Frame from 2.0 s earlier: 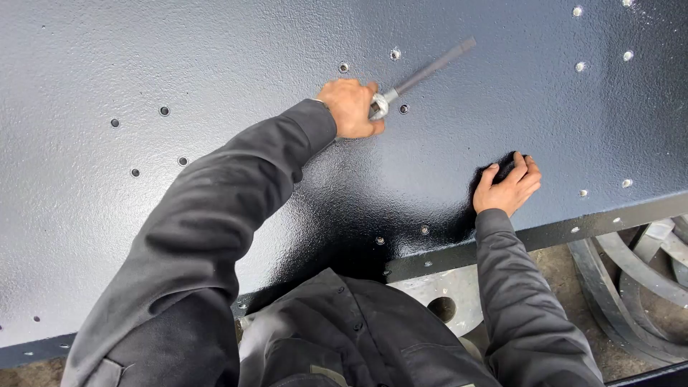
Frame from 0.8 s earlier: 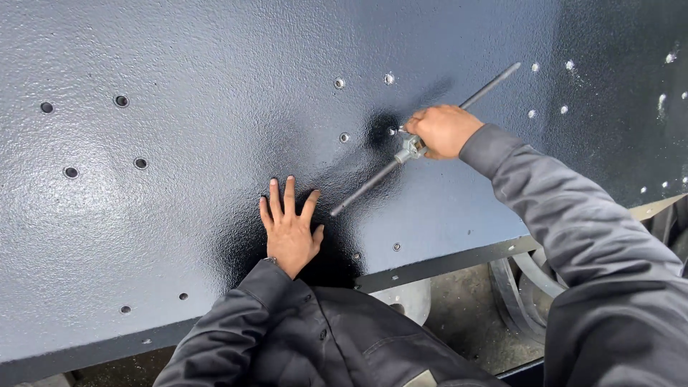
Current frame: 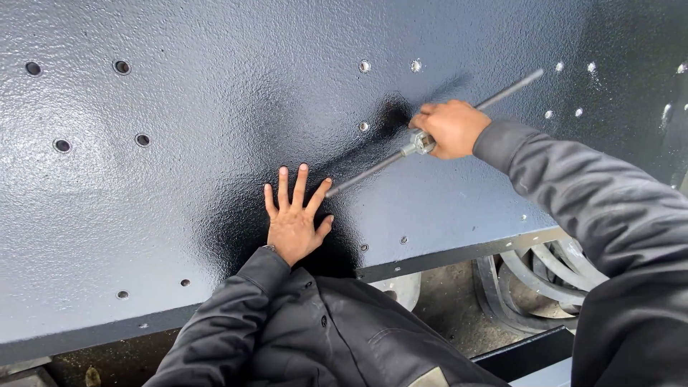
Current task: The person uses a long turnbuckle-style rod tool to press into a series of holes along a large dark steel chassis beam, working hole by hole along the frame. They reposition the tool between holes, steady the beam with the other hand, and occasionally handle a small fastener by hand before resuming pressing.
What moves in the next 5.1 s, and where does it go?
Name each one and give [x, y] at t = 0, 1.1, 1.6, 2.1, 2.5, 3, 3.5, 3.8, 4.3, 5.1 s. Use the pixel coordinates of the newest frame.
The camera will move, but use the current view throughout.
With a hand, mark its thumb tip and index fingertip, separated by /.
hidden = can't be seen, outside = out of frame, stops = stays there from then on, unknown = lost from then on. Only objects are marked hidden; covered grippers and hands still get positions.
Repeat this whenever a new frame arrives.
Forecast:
long metal tap wrench: [436, 134] [452, 113] [433, 114] [429, 90] [421, 104] [417, 110] [416, 104] [411, 118] stops
left hand: [332, 219]/[329, 180] [255, 162]/[254, 158] [350, 179]/[353, 152] [308, 165]/[296, 131] [311, 166]/[301, 133] [305, 167]/[294, 136] [308, 171]/[297, 141] [306, 168]/[297, 138] [315, 169]/[307, 139] [315, 165]/[305, 134]
right hand: [429, 146]/[418, 129] [427, 133]/[443, 112] [502, 70]/[486, 26] [339, 174]/[332, 146] [476, 120]/[489, 132] outside [417, 182]/[399, 200] [385, 25]/[353, 5] [440, 186]/[425, 205] [477, 81]/[484, 101]

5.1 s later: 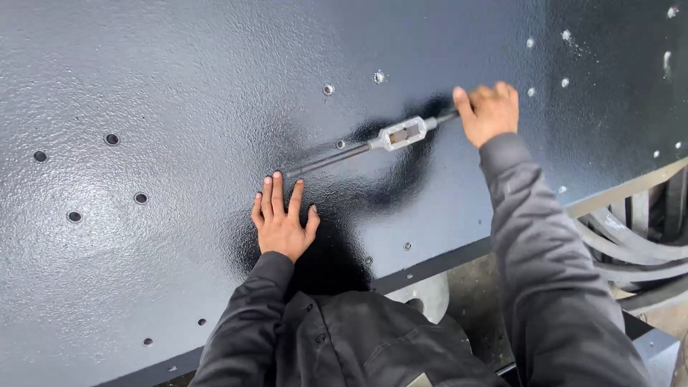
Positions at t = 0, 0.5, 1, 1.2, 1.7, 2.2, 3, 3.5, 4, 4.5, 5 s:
long metal tap wrench: [403, 133] [415, 116] [417, 121] [402, 123] [416, 123] [423, 105] [426, 109] [418, 119] [419, 117] [435, 132] [473, 224]
left hand: [314, 204]/[299, 177] [316, 198]/[300, 171] [318, 206]/[302, 175] [315, 202]/[299, 174] [315, 199]/[301, 173] [323, 190]/[310, 162] [323, 192]/[309, 166] [324, 193]/[311, 168] [326, 192]/[312, 167] [324, 190]/[311, 165] [332, 183]/[319, 159]
right hand: [457, 92]/[470, 108] [366, 167]/[348, 185] [362, 178]/[362, 198] [469, 136]/[478, 130] [385, 218]/[389, 211] [434, 164]/[433, 160] [412, 140]/[403, 117] [415, 128]/[415, 151] [411, 141]/[404, 113] [425, 146]/[426, 144] [474, 242]/[458, 216]

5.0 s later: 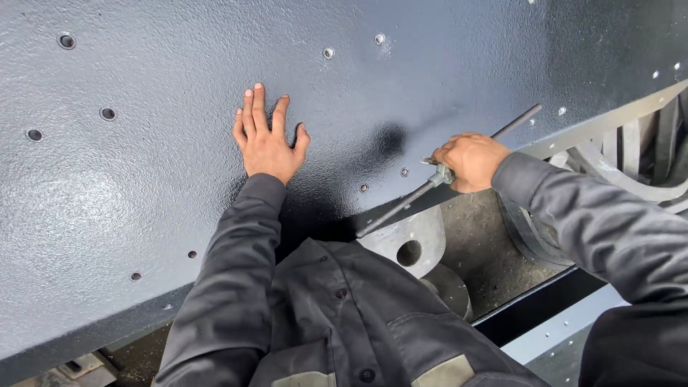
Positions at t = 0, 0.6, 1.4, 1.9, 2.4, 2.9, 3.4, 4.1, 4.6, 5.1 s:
long metal tap wrench: [457, 166] [440, 162] [441, 159] [439, 157] [423, 157] [410, 159] [418, 138] [416, 144] [413, 140] [420, 139]
left hand: [301, 127]/[283, 98] [308, 189]/[300, 162] [307, 191]/[299, 166] [306, 191]/[297, 166] [402, 220]/[400, 215] [362, 201]/[353, 188] [387, 206]/[385, 213] [255, 159]/[242, 148] [233, 182]/[219, 162] [234, 177]/[220, 156]
right hand: [457, 184]/[440, 158] [442, 176]/[425, 156] [434, 174]/[426, 151] [433, 166]/[428, 162] [406, 141]/[410, 147] [409, 175]/[403, 155] [431, 109]/[464, 90] [340, 146]/[348, 125] [354, 157]/[337, 167] [453, 134]/[462, 154]

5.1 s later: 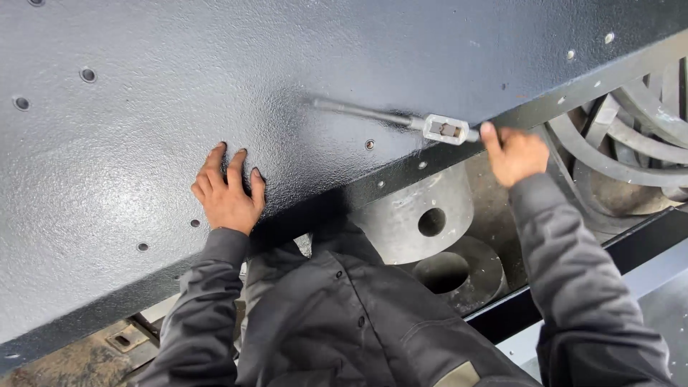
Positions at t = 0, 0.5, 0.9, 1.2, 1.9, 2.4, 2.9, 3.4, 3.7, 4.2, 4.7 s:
long metal tap wrench: [445, 130] [443, 130] [442, 130] [444, 135] [441, 130] [445, 129] [449, 128] [446, 122] [447, 127] [414, 158] [402, 154]
left hand: [260, 170]/[247, 151] [264, 166]/[252, 146] [266, 165]/[253, 145] [267, 170]/[255, 150] [265, 167]/[254, 147] [268, 166]/[256, 147] [270, 164]/[258, 144] [273, 163]/[261, 144] [275, 163]/[263, 144] [270, 166]/[257, 149] [271, 167]/[259, 149]

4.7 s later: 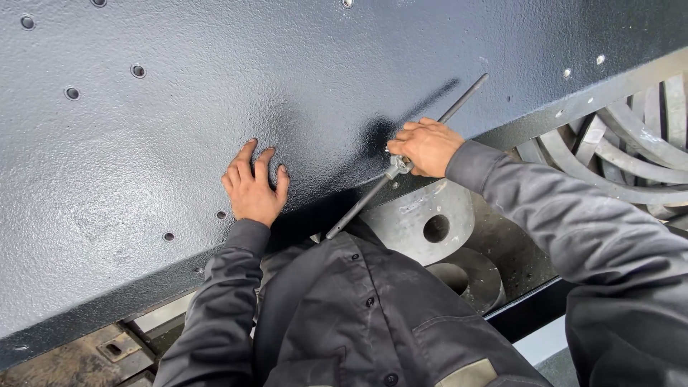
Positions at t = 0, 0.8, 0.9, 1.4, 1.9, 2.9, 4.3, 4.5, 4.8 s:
long metal tap wrench: [411, 154] [417, 151] [418, 151] [422, 147] [424, 145] [424, 140] [437, 143] [420, 155] [426, 140]
left hand: [282, 168]/[270, 149] [288, 165]/[277, 148] [288, 165]/[277, 148] [291, 166]/[280, 149] [291, 160]/[280, 143] [296, 162]/[287, 145] stops
right hand: [417, 171]/[393, 148] [423, 155]/[409, 143] [422, 158]/[407, 145] [402, 135]/[406, 145] [423, 163]/[400, 138] [345, 203]/[354, 185] [385, 76]/[356, 78] [435, 71]/[449, 70] [423, 193]/[412, 215]

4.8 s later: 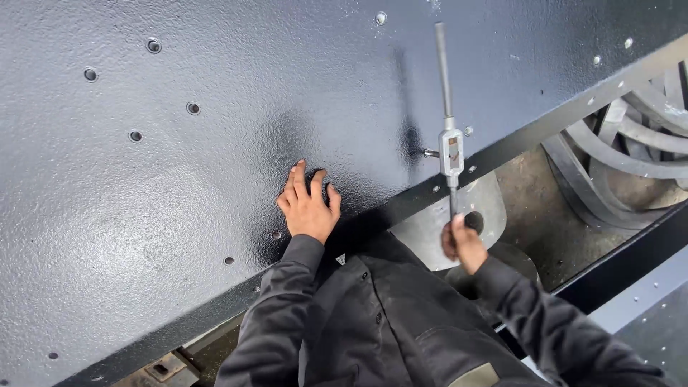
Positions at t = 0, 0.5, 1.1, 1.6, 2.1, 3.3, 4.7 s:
long metal tap wrench: [451, 152] [462, 159] [458, 150] [435, 155] [456, 144] [445, 147] [431, 150]
left hand: [330, 187]/[321, 172] [335, 183]/[327, 168] [337, 182]/[327, 169] [334, 183]/[326, 172] [335, 179]/[326, 167] [334, 177]/[325, 165] [316, 179]/[308, 168]
right hand: [454, 204]/[444, 227] [413, 98]/[425, 95] [386, 151]/[387, 170] [476, 118]/[486, 110] [444, 217]/[428, 204] [459, 151]/[463, 161] [435, 152]/[430, 148]

